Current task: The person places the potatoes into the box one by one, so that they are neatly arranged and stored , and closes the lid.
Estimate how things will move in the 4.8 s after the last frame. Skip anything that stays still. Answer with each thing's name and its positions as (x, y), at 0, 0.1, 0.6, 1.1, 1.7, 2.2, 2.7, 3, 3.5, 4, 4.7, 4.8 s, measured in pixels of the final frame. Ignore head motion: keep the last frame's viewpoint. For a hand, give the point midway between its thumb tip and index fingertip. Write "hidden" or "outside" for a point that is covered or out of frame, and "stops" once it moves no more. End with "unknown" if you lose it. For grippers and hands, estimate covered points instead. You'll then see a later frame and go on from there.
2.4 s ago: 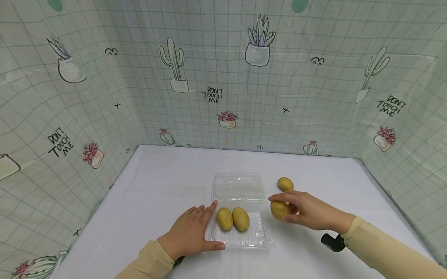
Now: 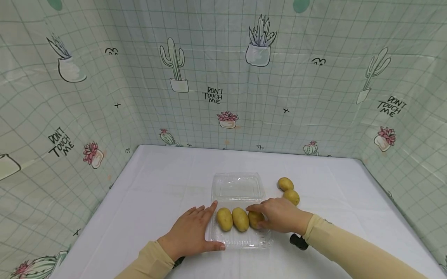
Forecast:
right hand: (254, 217) (254, 217) (255, 218) (257, 212) (277, 194) (285, 195) (288, 201) (287, 202) (286, 204) (284, 207) (279, 211) (279, 211)

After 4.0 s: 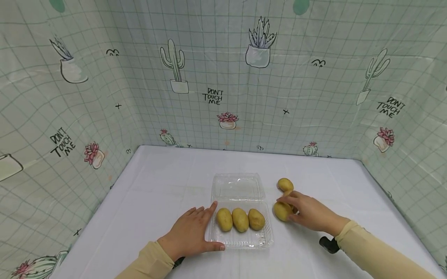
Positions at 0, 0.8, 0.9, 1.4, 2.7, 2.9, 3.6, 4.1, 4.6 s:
yellow potato: (283, 211) (282, 214) (282, 214) (282, 214) (282, 214) (283, 211) (265, 206) (247, 217) (239, 226)
right hand: (284, 208) (279, 212) (279, 212) (279, 212) (279, 211) (280, 208) (263, 206) (245, 216) (237, 224)

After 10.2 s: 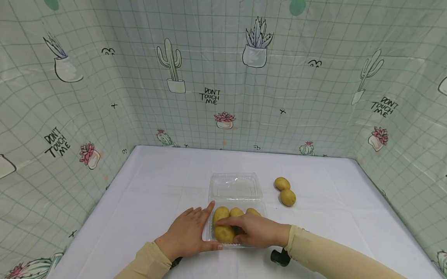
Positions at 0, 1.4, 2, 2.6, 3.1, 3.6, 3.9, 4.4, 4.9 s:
right hand: (227, 231) (292, 191) (290, 194) (288, 197) (284, 197) stops

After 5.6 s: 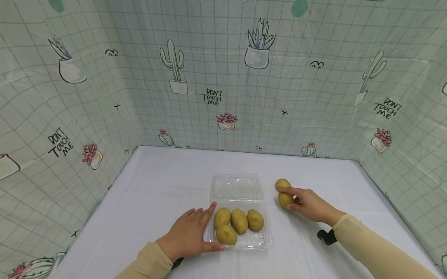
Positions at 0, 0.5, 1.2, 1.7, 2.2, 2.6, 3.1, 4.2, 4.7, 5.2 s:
yellow potato: (286, 199) (282, 195) (276, 197) (270, 200) (265, 204) (263, 207) (257, 213) (249, 228) (248, 230) (247, 234)
right hand: (284, 198) (280, 195) (274, 197) (269, 201) (264, 205) (261, 207) (256, 212) (247, 228) (246, 230) (245, 232)

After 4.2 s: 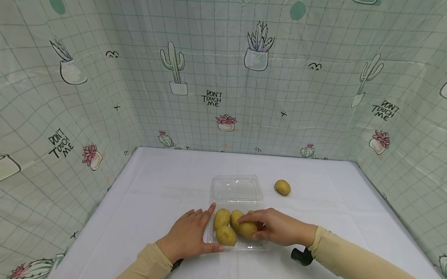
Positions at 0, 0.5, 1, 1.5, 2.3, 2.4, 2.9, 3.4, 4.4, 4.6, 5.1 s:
yellow potato: (249, 229) (248, 231) (246, 234) stops
right hand: (246, 228) (246, 230) (244, 232) (243, 235) (242, 236) (242, 236) (243, 237) (243, 237) (245, 236) (246, 235) (250, 229)

